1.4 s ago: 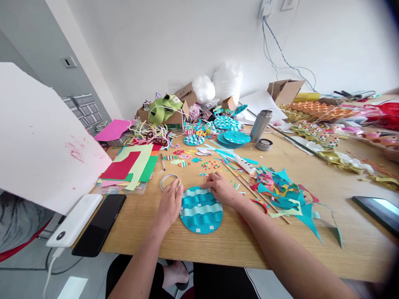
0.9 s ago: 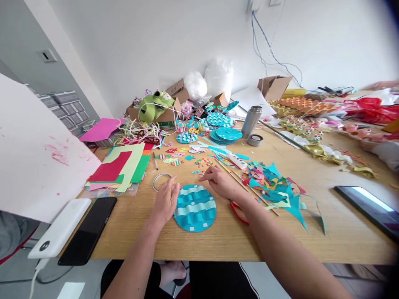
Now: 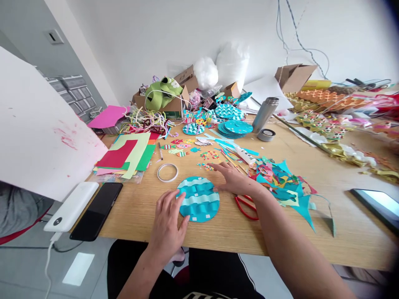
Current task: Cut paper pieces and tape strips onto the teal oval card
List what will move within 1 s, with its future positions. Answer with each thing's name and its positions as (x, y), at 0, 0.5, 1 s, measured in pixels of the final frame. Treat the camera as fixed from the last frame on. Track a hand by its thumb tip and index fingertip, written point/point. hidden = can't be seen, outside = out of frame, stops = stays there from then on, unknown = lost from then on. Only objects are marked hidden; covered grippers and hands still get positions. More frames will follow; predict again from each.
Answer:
left hand: (185, 215)/(185, 196) (186, 232)/(198, 219) (185, 234)/(199, 217)
right hand: (214, 189)/(207, 163) (223, 224)/(207, 224) (210, 206)/(204, 211)

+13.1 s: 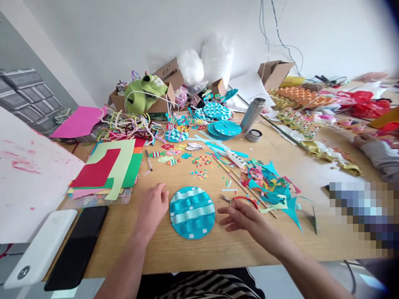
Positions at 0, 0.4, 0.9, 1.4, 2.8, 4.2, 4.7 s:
teal oval card with wavy strips: (192, 213) (190, 206) (180, 184) (169, 162) (180, 163) (187, 157) (195, 149)
red-handled scissors: (242, 202) (242, 202) (243, 207) (244, 213) (180, 200) stops
left hand: (166, 192)/(167, 186) (171, 204)/(171, 197) (166, 191)/(168, 184) (155, 172)/(155, 161) (159, 173)/(160, 163) (168, 176)/(168, 179) (194, 200)/(195, 188)
right hand: (229, 207)/(230, 215) (227, 212)/(220, 214) (233, 192)/(227, 196) (252, 208)/(244, 209) (195, 180)/(195, 187) (201, 176)/(200, 183) (210, 169)/(208, 176)

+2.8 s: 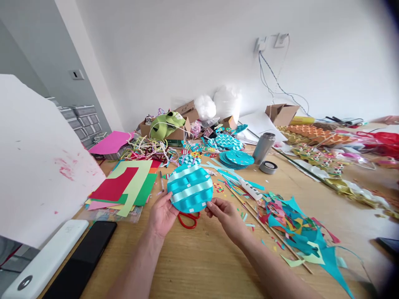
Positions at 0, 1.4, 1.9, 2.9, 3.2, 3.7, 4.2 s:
teal oval card with wavy strips: (190, 189) (198, 183) (206, 175) (182, 181) (179, 178) (187, 186) (186, 186)
left hand: (172, 191)/(174, 182) (181, 195)/(180, 199) (205, 226)/(206, 213) (192, 202)/(192, 197) (189, 201)/(189, 195) (192, 204)/(195, 196) (190, 202)/(193, 197)
right hand: (207, 202)/(207, 212) (214, 200)/(212, 208) (222, 194)/(221, 202) (215, 202)/(220, 192) (218, 197)/(219, 198) (211, 204)/(211, 204) (205, 213)/(203, 216)

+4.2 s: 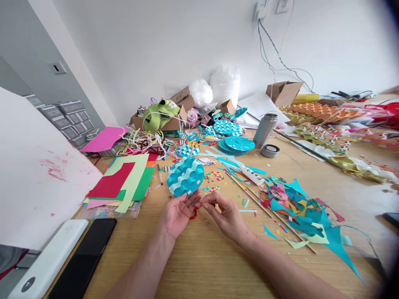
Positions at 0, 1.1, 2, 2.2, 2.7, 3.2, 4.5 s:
left hand: (188, 193)/(190, 188) (191, 194)/(189, 191) (198, 196)/(197, 192) (198, 196)/(199, 192) (199, 197)/(199, 191) (198, 196)/(198, 193) (199, 196)/(197, 194)

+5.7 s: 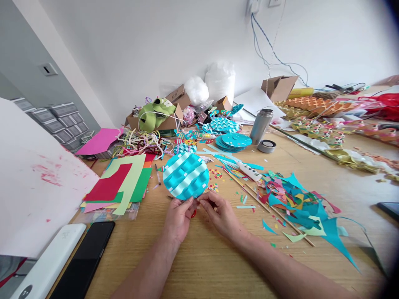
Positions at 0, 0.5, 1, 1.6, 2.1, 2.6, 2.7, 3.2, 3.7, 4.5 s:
teal oval card with wavy strips: (186, 176) (176, 174) (165, 172) (165, 172) (173, 173) (177, 174) (180, 174) (185, 174) (188, 174) (189, 175)
left hand: (197, 196)/(195, 192) (188, 192)/(186, 187) (178, 188)/(177, 184) (178, 189)/(177, 185) (184, 192)/(184, 187) (186, 192)/(185, 186) (187, 193)/(186, 188) (192, 195)/(192, 189) (194, 196)/(194, 189) (195, 196)/(195, 191)
right hand: (201, 201)/(197, 205) (208, 196)/(201, 191) (203, 214)/(205, 220) (208, 210)/(210, 214) (296, 189)/(285, 182) (230, 176)/(232, 178) (227, 178)/(227, 181) (209, 193)/(204, 195) stops

